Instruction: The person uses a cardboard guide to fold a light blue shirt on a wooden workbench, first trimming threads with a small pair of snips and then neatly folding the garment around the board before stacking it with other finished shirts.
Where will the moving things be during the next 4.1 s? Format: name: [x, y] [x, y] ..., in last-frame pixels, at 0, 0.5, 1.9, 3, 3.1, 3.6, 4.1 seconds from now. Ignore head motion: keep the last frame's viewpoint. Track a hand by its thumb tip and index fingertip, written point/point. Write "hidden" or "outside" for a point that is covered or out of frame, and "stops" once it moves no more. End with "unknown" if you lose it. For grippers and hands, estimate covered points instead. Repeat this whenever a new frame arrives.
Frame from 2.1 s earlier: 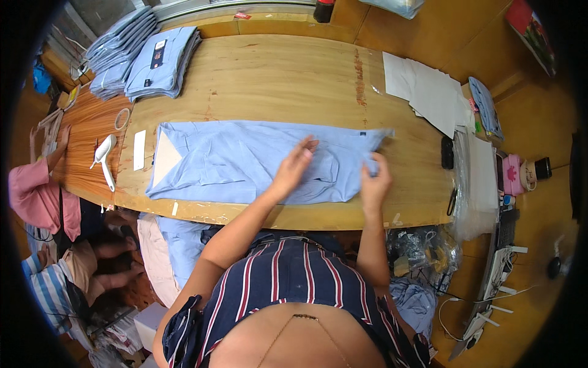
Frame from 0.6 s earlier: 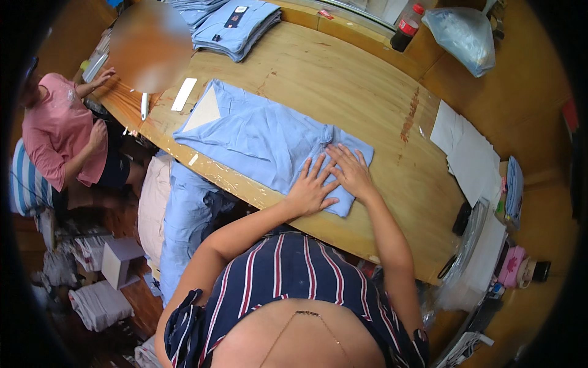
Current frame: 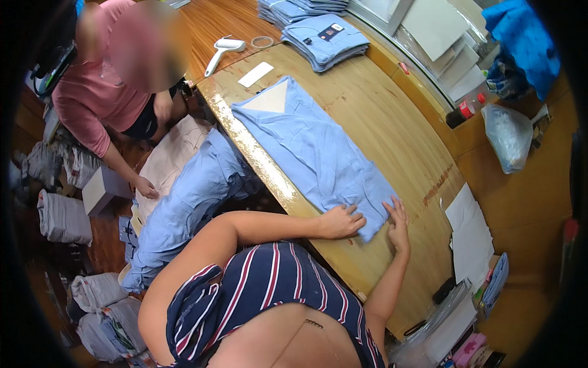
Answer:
light blue shirt with hang tag: [317, 155] [329, 188] [319, 187] [335, 173] [333, 176] [332, 177] [338, 178]
left hand: [354, 229]/[364, 218] [290, 162]/[294, 166] [275, 176]/[259, 178] [282, 190]/[288, 186] [276, 202]/[283, 194] [332, 169]/[334, 151] [317, 162]/[309, 144]
right hand: [393, 225]/[384, 205] [355, 143]/[358, 143] [346, 141]/[353, 140] [350, 230]/[348, 224] [344, 244]/[341, 235] [349, 175]/[354, 158] [361, 210]/[369, 201]

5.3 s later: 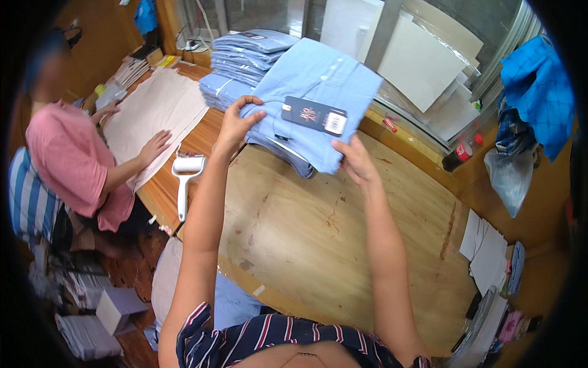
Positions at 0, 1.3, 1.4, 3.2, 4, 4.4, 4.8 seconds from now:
light blue shirt with hang tag: [312, 99] hidden hidden [338, 181] stops
light blue shirt with hang tag: hidden outside outside [319, 300] [388, 274] [364, 271] [365, 269]
left hand: [266, 115]/[261, 105] [420, 285]/[427, 263] [435, 313]/[445, 293] outside [399, 249]/[421, 223] [356, 284]/[366, 269] [388, 333]/[404, 321]
right hand: [333, 141]/[334, 126] outside outside [316, 354]/[315, 342] [493, 294]/[499, 291] [458, 331]/[460, 335] [457, 331]/[460, 332]

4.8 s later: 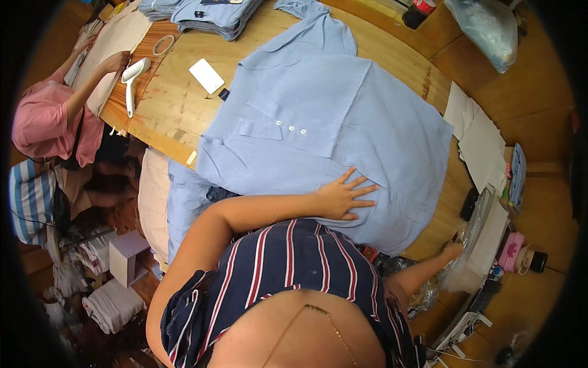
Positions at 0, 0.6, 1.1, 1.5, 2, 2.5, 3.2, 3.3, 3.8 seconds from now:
small black thread snips: [456, 239] [338, 142] [301, 133] [321, 136] [309, 138] [306, 137] [303, 129] [303, 128] [291, 122]
left hand: [358, 219]/[376, 203] [287, 121]/[293, 117] [291, 117]/[291, 114] [296, 129]/[296, 125] [293, 123]/[291, 122] [286, 111]/[285, 108] [244, 92]/[243, 92] [235, 139]/[238, 140] [275, 124]/[275, 121]
right hand: [452, 238]/[456, 240] [335, 136]/[340, 124] [302, 139]/[306, 131] [313, 129]/[323, 124] [304, 141]/[311, 136] [304, 139]/[309, 136] [300, 131]/[305, 128] [300, 130]/[305, 128] [289, 124]/[298, 118]

